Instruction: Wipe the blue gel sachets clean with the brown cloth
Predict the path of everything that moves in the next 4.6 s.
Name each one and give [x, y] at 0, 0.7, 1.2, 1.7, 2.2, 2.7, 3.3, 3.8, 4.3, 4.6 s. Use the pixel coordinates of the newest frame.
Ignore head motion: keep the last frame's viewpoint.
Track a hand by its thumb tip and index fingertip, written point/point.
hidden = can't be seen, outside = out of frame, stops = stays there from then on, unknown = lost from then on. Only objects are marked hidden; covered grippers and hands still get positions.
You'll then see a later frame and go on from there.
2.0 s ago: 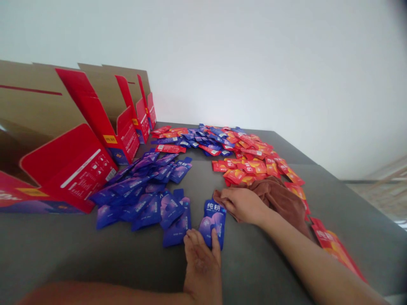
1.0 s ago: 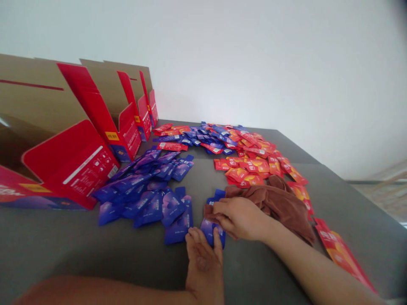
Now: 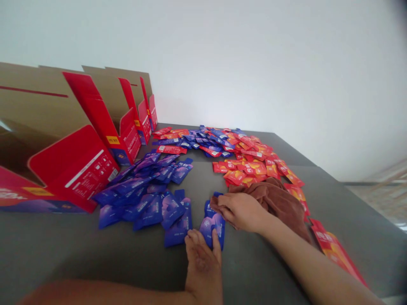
right hand: [222, 209]/[223, 212] [221, 210]/[223, 213] [223, 205]/[225, 209] [216, 223]/[217, 225] [219, 216]/[220, 219] [223, 206]/[225, 209] [221, 209]/[222, 213] [216, 223]/[216, 226] [220, 215]/[221, 218] [216, 220]/[217, 222]

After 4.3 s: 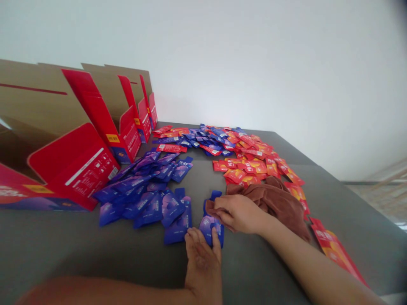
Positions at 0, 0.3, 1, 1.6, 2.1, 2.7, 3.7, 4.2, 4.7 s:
right hand: [220, 213]/[221, 216] [216, 218]/[217, 220] [217, 213]/[219, 215] [218, 208]/[220, 210] [218, 210]/[220, 213] [217, 214]/[219, 217] [215, 222]/[216, 224] [217, 217]/[218, 218] [216, 218]/[217, 218]

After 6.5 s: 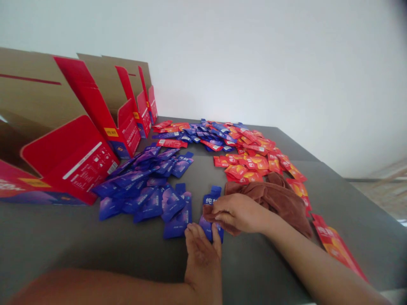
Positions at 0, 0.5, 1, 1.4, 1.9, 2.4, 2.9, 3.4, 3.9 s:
right hand: [217, 217]/[218, 219] [217, 211]/[219, 214] [221, 199]/[222, 201] [215, 214]/[216, 216] [214, 210]/[214, 211] [213, 214]/[213, 214] [212, 218]/[211, 217] [214, 218]/[213, 218] [214, 213]/[215, 214]

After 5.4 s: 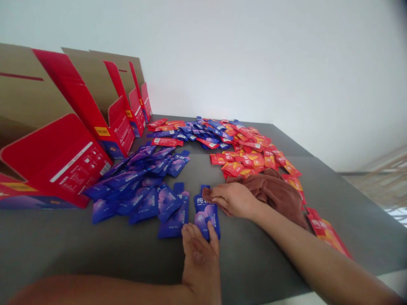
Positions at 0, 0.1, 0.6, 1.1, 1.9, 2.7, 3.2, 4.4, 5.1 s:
brown cloth: [272, 191] [268, 198] [269, 196] [274, 189] [277, 198] [231, 168] [253, 185] [286, 201] [272, 197]
blue gel sachet: [207, 215] [205, 218] [203, 218] [205, 215] [194, 206] stops
left hand: [202, 247]/[207, 226] [202, 247]/[207, 227] [202, 247]/[206, 227] [199, 245]/[205, 225] [189, 221]/[196, 210] unknown
right hand: [211, 210]/[213, 211] [210, 213]/[210, 214] [208, 214]/[210, 214] [221, 189]/[221, 190] [215, 202]/[210, 203] [212, 144]/[213, 140] [225, 143]/[227, 140] [286, 162]/[275, 146] [214, 203]/[211, 203]

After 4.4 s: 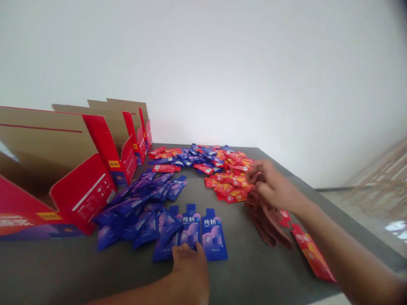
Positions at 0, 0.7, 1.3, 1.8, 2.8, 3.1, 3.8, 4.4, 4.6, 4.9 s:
brown cloth: [265, 216] [257, 214] [257, 210] stops
left hand: [193, 265]/[198, 245] [196, 259]/[201, 246] [206, 271]/[218, 249] [208, 268]/[217, 249] [211, 270]/[218, 249] [213, 270]/[217, 251] [213, 268]/[218, 248] [214, 268]/[216, 248] [214, 269]/[216, 251] [215, 268]/[217, 247]
right hand: [261, 185]/[251, 173] [210, 224]/[207, 224] [219, 227]/[216, 226] [210, 225]/[206, 225] [214, 224]/[210, 224] [215, 233]/[209, 234] [217, 221]/[212, 222] [216, 219]/[210, 220] [215, 239]/[209, 241] [217, 223]/[211, 225]

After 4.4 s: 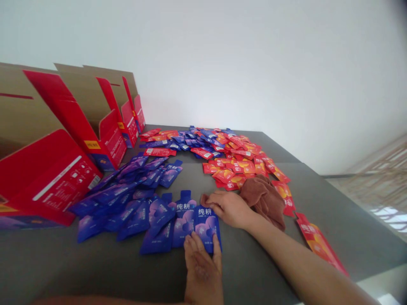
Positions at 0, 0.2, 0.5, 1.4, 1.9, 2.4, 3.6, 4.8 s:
right hand: [213, 208]/[207, 208] [212, 230]/[205, 232] [214, 213]/[207, 214] [211, 234]/[205, 237] [211, 231]/[206, 233] [213, 223]/[207, 226] [217, 222]/[209, 225] [214, 230]/[206, 235]

